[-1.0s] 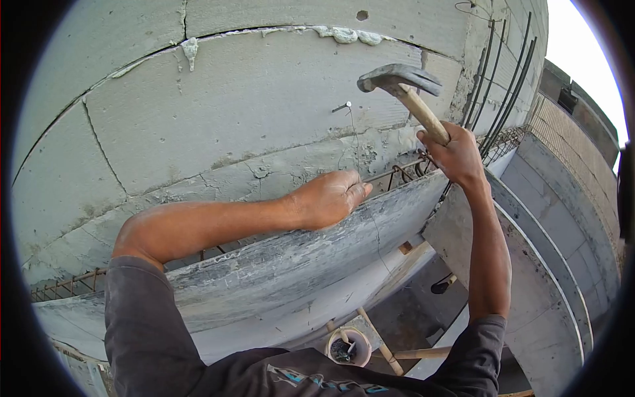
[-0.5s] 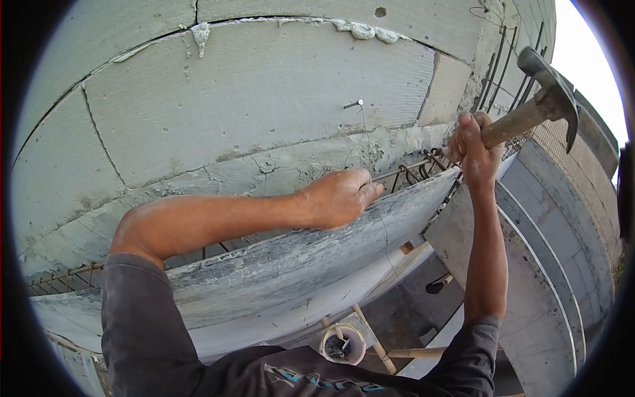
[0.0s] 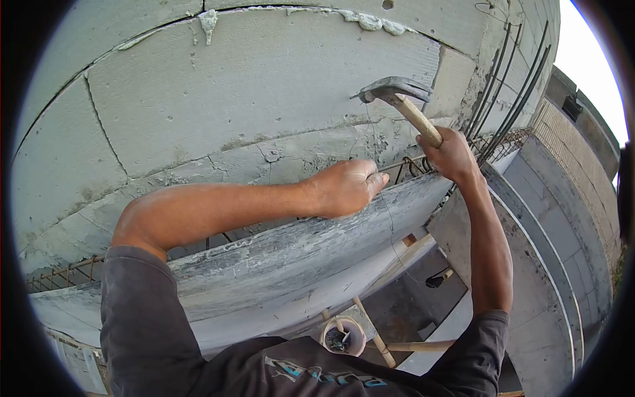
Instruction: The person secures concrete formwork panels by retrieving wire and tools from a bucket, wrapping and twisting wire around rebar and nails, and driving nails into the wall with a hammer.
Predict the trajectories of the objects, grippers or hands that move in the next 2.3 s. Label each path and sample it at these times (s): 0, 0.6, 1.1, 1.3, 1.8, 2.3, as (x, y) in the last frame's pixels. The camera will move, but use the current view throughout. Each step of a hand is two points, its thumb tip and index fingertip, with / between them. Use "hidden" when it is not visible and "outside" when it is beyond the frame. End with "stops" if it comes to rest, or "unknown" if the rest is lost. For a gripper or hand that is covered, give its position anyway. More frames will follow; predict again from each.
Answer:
claw hammer with wooden handle: (407, 107) (514, 118) (405, 114) (489, 102) (411, 105) (455, 110)
right hand: (428, 132)/(439, 141) (444, 120)/(448, 133) (430, 136)/(444, 143) (434, 118)/(441, 129) (428, 134)/(438, 140) (433, 155)/(438, 167)

